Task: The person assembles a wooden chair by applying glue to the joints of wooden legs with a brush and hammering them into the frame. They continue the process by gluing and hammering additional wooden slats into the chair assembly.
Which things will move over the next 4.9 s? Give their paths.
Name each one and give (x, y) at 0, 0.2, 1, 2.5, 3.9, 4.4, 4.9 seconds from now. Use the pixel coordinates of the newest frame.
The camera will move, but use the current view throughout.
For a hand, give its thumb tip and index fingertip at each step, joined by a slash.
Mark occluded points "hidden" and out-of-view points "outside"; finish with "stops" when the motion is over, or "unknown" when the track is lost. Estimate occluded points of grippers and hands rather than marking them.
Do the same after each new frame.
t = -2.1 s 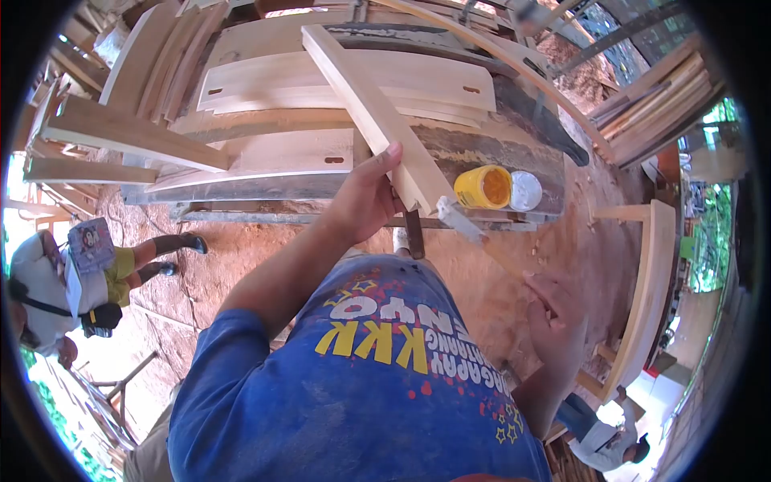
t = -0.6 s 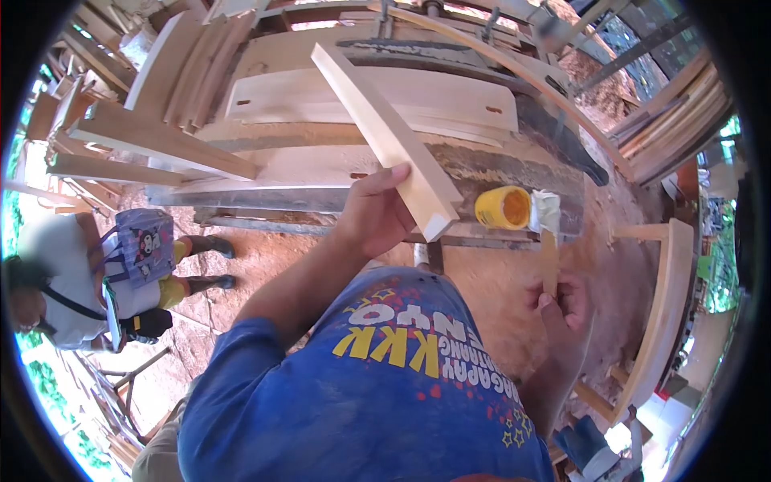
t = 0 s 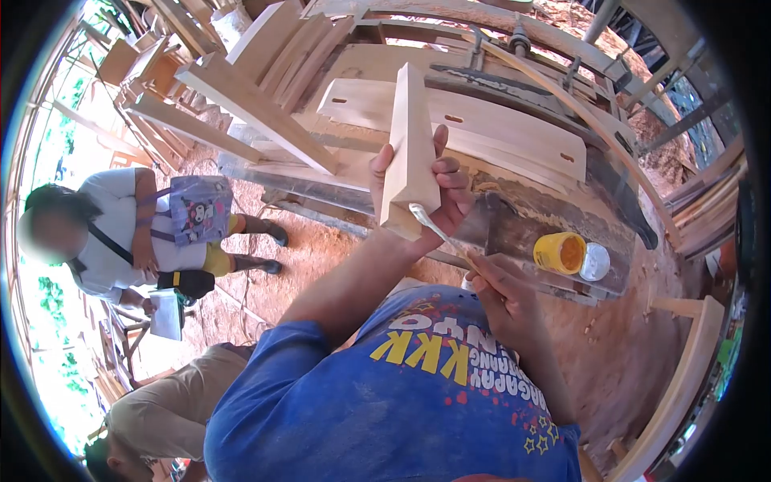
tapered wooden chair leg with notched end: (410, 147) (410, 149) (423, 152) (423, 149) (397, 225) (420, 228) (439, 233)
wooden-handled glue brush: (455, 247) (444, 253) (485, 239) (483, 233) (539, 191) (509, 195) (528, 206)
left hand: (385, 145)/(444, 129) (387, 148)/(442, 133) (407, 147)/(461, 138) (412, 148)/(462, 146) (400, 261)/(397, 226) (399, 263)/(396, 230) (415, 279)/(411, 240)
right hand: (479, 283)/(469, 255) (480, 290)/(466, 262) (499, 259)/(506, 239) (500, 248)/(499, 234) (553, 222)/(543, 201) (531, 226)/(531, 200) (549, 239)/(553, 215)

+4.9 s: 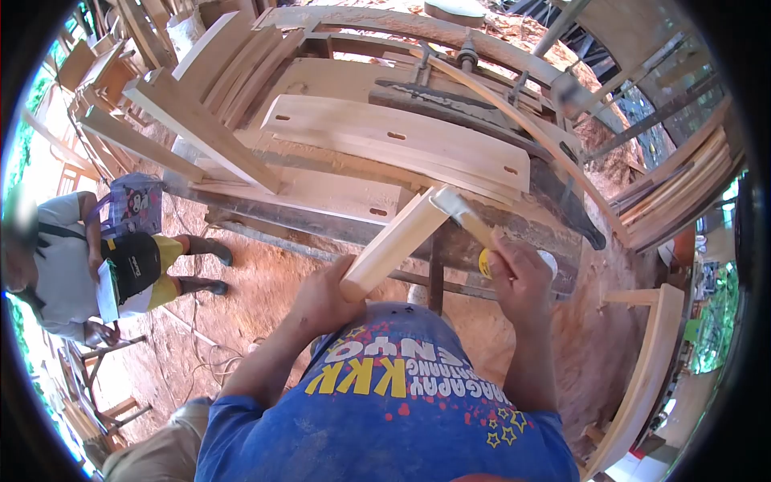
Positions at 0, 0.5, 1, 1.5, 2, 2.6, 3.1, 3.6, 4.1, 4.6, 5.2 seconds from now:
tapered wooden chair leg with notched end: (383, 253) (391, 258) (357, 268) (360, 257) (393, 255) (375, 232) (376, 236) (374, 227) (369, 243) (354, 241) (283, 274)
wooden-handled glue brush: (472, 224) (484, 226) (477, 234) (421, 206) (459, 214) (459, 242) (461, 211) (486, 255) (479, 281) (471, 274) (348, 297)
left hand: (362, 299)/(355, 261) (365, 303)/(363, 265) (351, 310)/(352, 282) (350, 309)/(353, 273) (377, 312)/(375, 271) (366, 286)/(365, 253) (363, 299)/(370, 260) (362, 290)/(366, 246) (362, 301)/(359, 252) (353, 301)/(347, 255) (306, 280)/(285, 252)
right hand: (494, 254)/(498, 232) (496, 259)/(501, 239) (493, 262)/(482, 242) (433, 265)/(431, 232) (460, 278)/(459, 246) (488, 289)/(486, 264) (485, 250)/(461, 237) (512, 281)/(498, 259) (522, 298)/(515, 279) (507, 295)/(502, 275) (388, 335)/(367, 313)

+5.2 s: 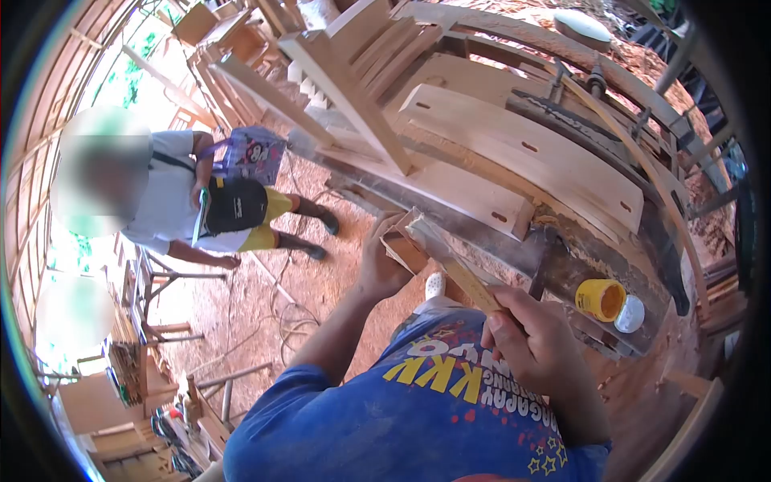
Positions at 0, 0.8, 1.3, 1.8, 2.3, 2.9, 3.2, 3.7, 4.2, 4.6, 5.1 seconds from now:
tapered wooden chair leg with notched end: (404, 247) (384, 254) (381, 221) (376, 155) (467, 121) (477, 116) (491, 118) (509, 115) (522, 116) stops
wooden-handled glue brush: (467, 280) (413, 275) (627, 278) (624, 315) (619, 343) stops
claw hammer with dark handle: (545, 263) (545, 263) (545, 263) (545, 263) (545, 263) (545, 263) (545, 263) (540, 286) (542, 295) (514, 300) (519, 288)
left hand: (423, 258)/(412, 227) (398, 269)/(378, 238) (407, 245)/(393, 227) (433, 187)/(410, 142) (509, 136)/(502, 138) (522, 149)/(508, 135) (523, 145)/(493, 101) (540, 155)/(512, 95) (533, 152)/(519, 98) (532, 152)/(518, 109) (538, 155)/(525, 118)
right hand: (498, 322)/(484, 298) (467, 323)/(448, 278) (631, 317)/(636, 308) (620, 290)/(628, 280) (529, 307)/(549, 273) (528, 305)/(547, 270) (527, 297)/(548, 262) (537, 276)/(537, 277) (544, 273)/(543, 280) (513, 277)/(514, 282) (516, 277)/(514, 288)

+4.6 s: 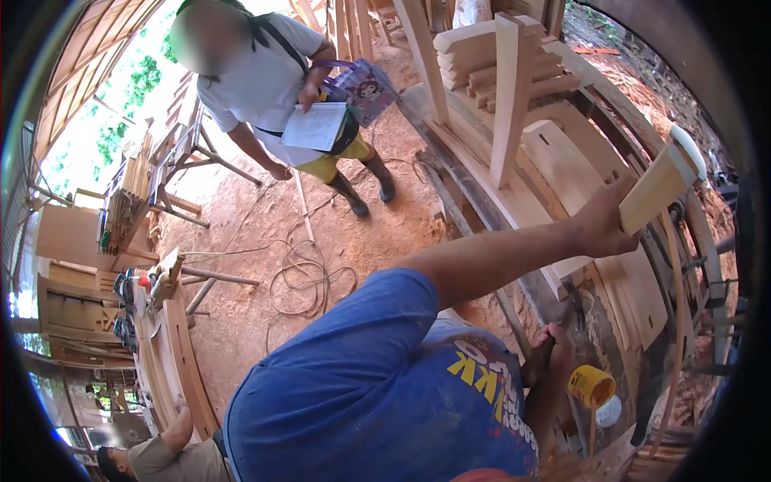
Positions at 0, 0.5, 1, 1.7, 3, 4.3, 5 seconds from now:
tapered wooden chair leg with notched end: (644, 202) (638, 203) (628, 212) (634, 208) (651, 207) (658, 215) (652, 212)
left hand: (636, 234)/(643, 197) (636, 238)/(642, 206) (638, 237)/(640, 215) (638, 237)/(645, 203) (642, 241)/(651, 205) (646, 244)/(652, 215) (646, 235)/(652, 206)

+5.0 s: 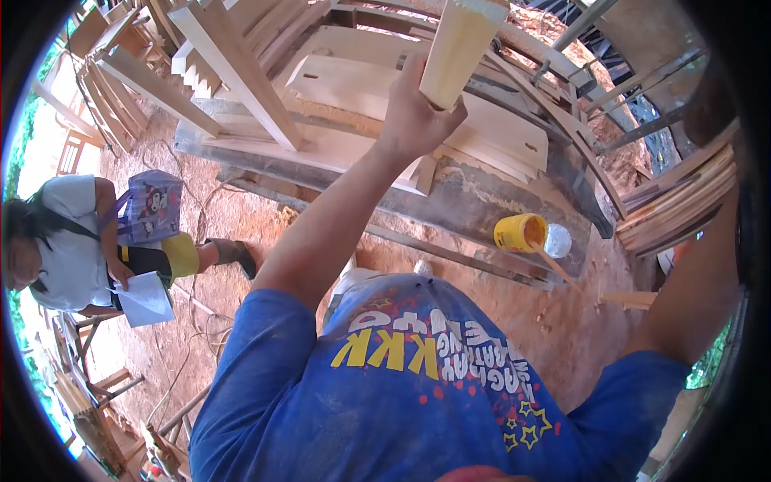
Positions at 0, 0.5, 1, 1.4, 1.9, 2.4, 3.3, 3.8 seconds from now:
tapered wooden chair leg with notched end: (452, 70) (440, 75) (432, 75) (431, 76) (430, 77) (437, 84) (434, 91) (434, 91)
claw hammer with dark handle: (708, 96) (717, 136) (710, 150) (703, 165) (697, 173) (691, 165) (474, 246) (466, 224)
left hand: (459, 98)/(446, 66) (459, 107)/(445, 76) (458, 111)/(444, 78) (457, 105)/(449, 91) (458, 112)/(444, 79) (457, 113)/(443, 82) (390, 216)/(392, 179) (366, 262)/(360, 262)

